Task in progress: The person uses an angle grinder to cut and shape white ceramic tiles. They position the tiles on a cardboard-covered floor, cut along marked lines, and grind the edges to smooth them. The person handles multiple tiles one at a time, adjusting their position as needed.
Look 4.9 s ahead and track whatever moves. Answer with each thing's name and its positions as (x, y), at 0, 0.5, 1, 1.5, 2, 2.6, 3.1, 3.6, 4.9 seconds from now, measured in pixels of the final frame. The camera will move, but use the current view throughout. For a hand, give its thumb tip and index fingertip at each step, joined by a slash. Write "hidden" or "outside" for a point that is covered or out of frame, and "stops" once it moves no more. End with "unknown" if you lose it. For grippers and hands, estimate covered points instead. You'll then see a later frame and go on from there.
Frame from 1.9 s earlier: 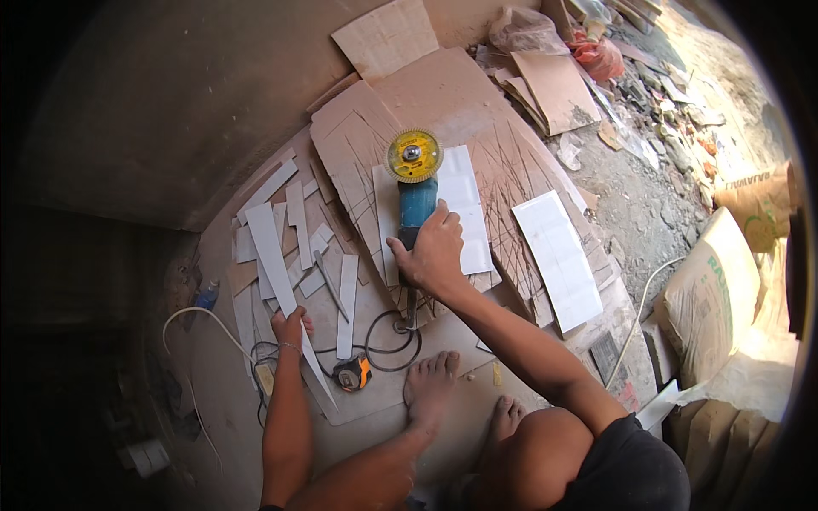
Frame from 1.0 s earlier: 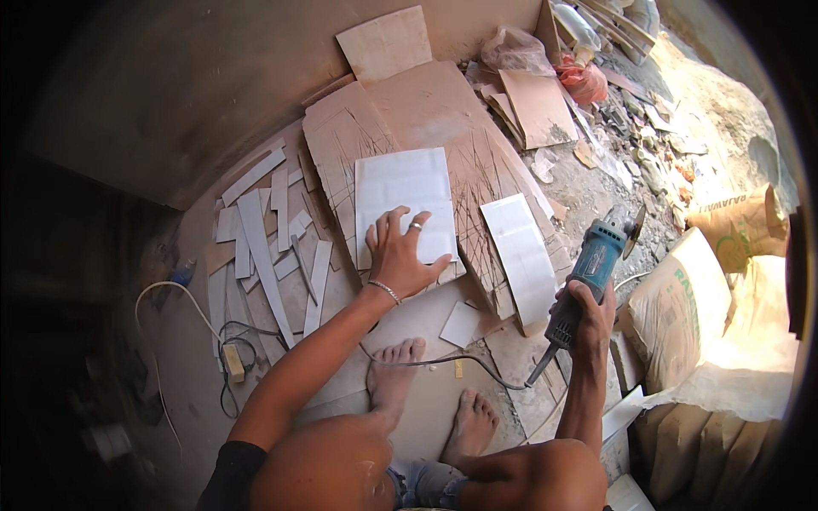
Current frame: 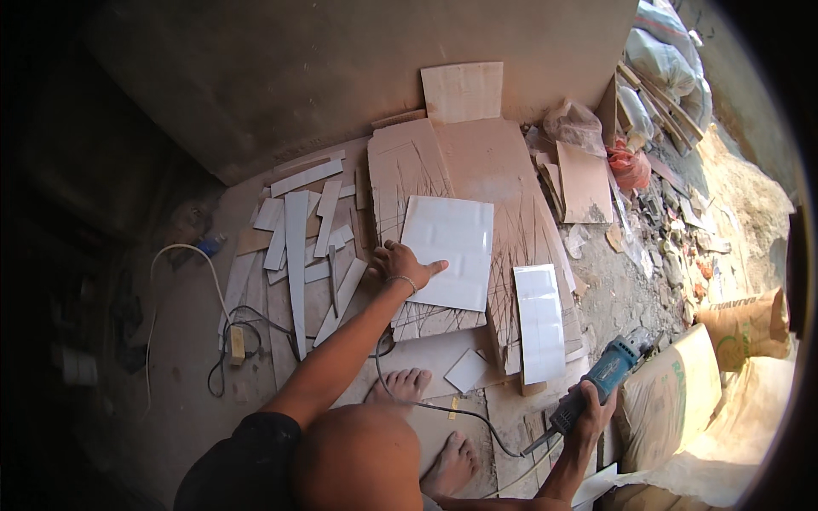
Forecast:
teal angle grinder: (608, 370) (598, 367) (615, 392) (614, 390) (611, 412) (601, 408) (608, 384) (627, 415) (495, 268)
wide white ceramic tile: (447, 253) (449, 258) (450, 221) (477, 75) (467, 94) stops
narrow rectangular white tile: (539, 323) (539, 323) (539, 323) (539, 323) (539, 323) (539, 323) (539, 323) (534, 316) (537, 297)
left hand: (444, 267)/(383, 246) (470, 238)/(455, 186) (469, 181)/(467, 164) (451, 69)/(443, 61) (445, 92)/(437, 81) (438, 102)/(427, 92) (501, 161)/(491, 140) (514, 389)/(556, 373) (497, 359)/(492, 328)
right hand: (589, 381)/(598, 374) (574, 385)/(591, 371) (589, 407)/(611, 393) (586, 404)/(609, 393) (579, 420)/(613, 412) (568, 420)/(603, 411) (582, 399)/(598, 392) (596, 429)/(617, 415) (480, 282)/(515, 278)

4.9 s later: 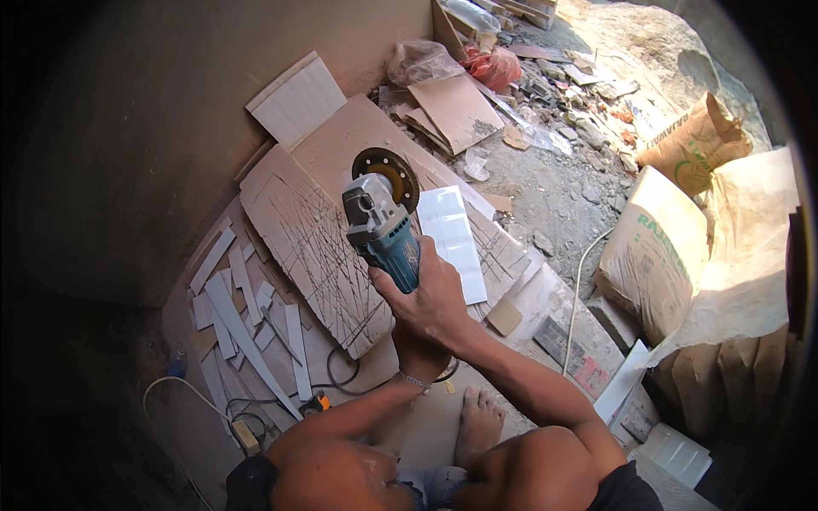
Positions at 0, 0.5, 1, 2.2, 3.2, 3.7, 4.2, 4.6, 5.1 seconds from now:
teal angle grinder: (394, 248) (405, 253) (377, 237) (414, 203) (408, 199) stops
left hand: (454, 323)/(431, 298) (482, 317)/(458, 289) (462, 307)/(444, 285) (424, 211)/(417, 216) (420, 207)/(412, 216) stops
right hand: (376, 275)/(412, 247) (388, 285)/(423, 251) (351, 263)/(396, 247) (399, 242)/(429, 231) (399, 242)/(423, 231) stops

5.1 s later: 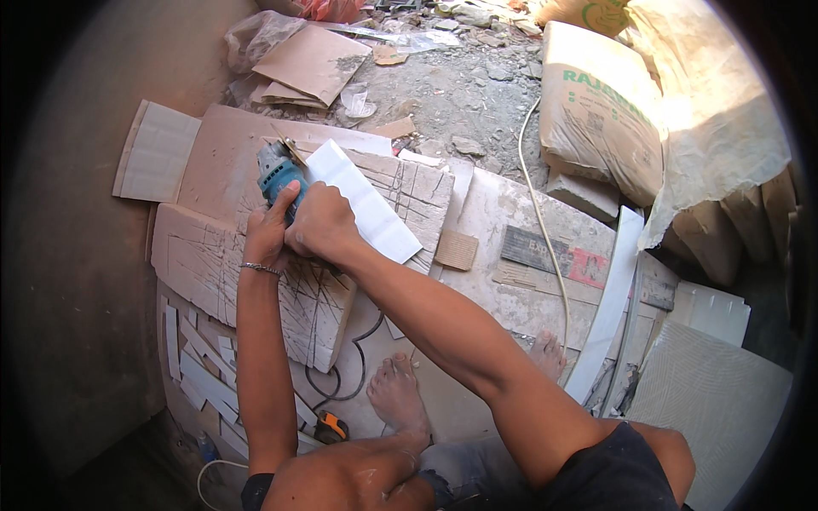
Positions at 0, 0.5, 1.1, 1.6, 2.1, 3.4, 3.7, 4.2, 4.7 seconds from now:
right hand: (298, 230)/(315, 213) (299, 231)/(316, 213) (300, 231)/(317, 214) (301, 233)/(317, 219) (300, 236)/(319, 220) (303, 244)/(322, 224) stops

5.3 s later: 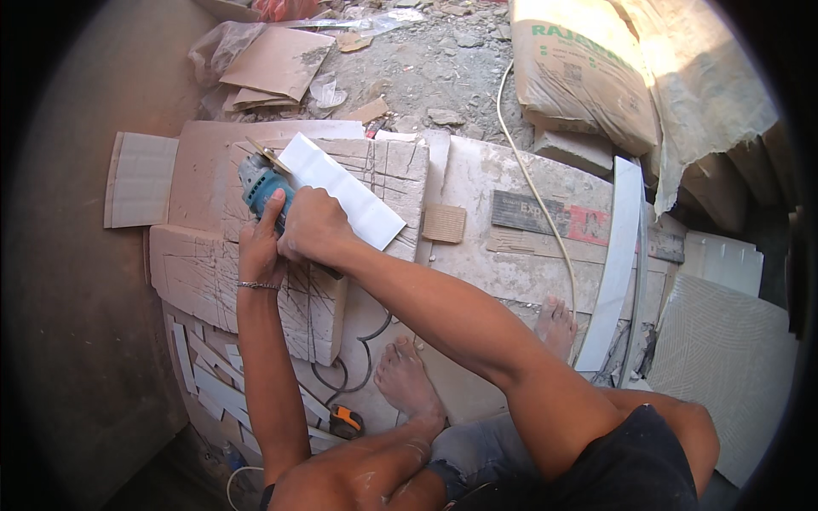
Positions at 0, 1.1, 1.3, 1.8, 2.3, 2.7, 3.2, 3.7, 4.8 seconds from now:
teal angle grinder: (266, 193) (269, 194) (269, 196) (270, 195) (271, 196) (274, 199) (276, 200) (276, 203) (280, 206)
left hand: (279, 191)/(292, 203) (281, 193)/(294, 205) (282, 194)/(296, 206) (283, 195)/(297, 206) (282, 197)/(298, 207) (286, 199)/(299, 211) (287, 199)/(301, 211) (288, 203)/(302, 215) (291, 208)/(304, 219)
right hand: (294, 247)/(305, 225) (296, 248)/(307, 228) (296, 249)/(310, 227) (295, 250)/(311, 227) (296, 252)/(312, 228) (298, 255)/(315, 230) (302, 258)/(315, 234) (302, 261)/(315, 236) (309, 263)/(321, 237)

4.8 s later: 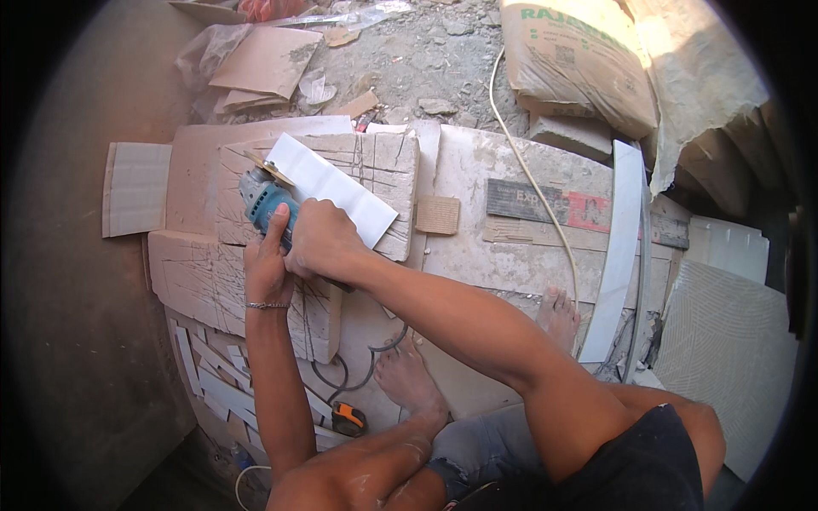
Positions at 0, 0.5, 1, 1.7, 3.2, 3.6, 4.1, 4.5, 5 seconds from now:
teal angle grinder: (270, 207) (273, 209) (273, 211) (275, 213) (281, 215) stops
left hand: (280, 207)/(296, 218) (284, 208)/(301, 218) (282, 211)/(299, 221) (285, 212)/(303, 224) (289, 215)/(307, 225) (289, 215)/(307, 226) (290, 218)/(306, 228) stops
right hand: (302, 262)/(313, 235) (306, 266)/(317, 240) (308, 267)/(318, 241) (313, 270)/(320, 243) (315, 271)/(327, 244) (318, 274)/(326, 247) stops

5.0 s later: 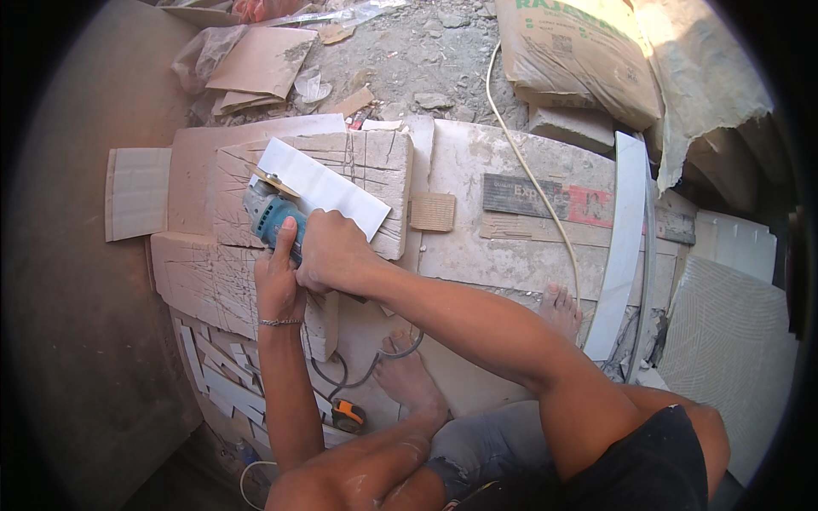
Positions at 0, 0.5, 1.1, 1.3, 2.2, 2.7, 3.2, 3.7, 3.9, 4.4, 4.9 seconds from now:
teal angle grinder: (277, 221) (279, 221) (282, 224) (282, 223) (284, 225) (287, 227) stops
left hand: (287, 221)/(302, 230) (289, 220)/(304, 229) (289, 224)/(308, 232) (289, 223)/(308, 232) (292, 224)/(308, 233) (294, 226)/(311, 236) (294, 227)/(314, 238) stops
right hand: (317, 276)/(325, 250) (319, 278)/(327, 250) (319, 278)/(328, 251) (321, 278)/(328, 252) (321, 279)/(334, 253) (328, 283)/(334, 256) (326, 284)/(336, 257) (328, 285)/(336, 260) (330, 285)/(337, 261) stops

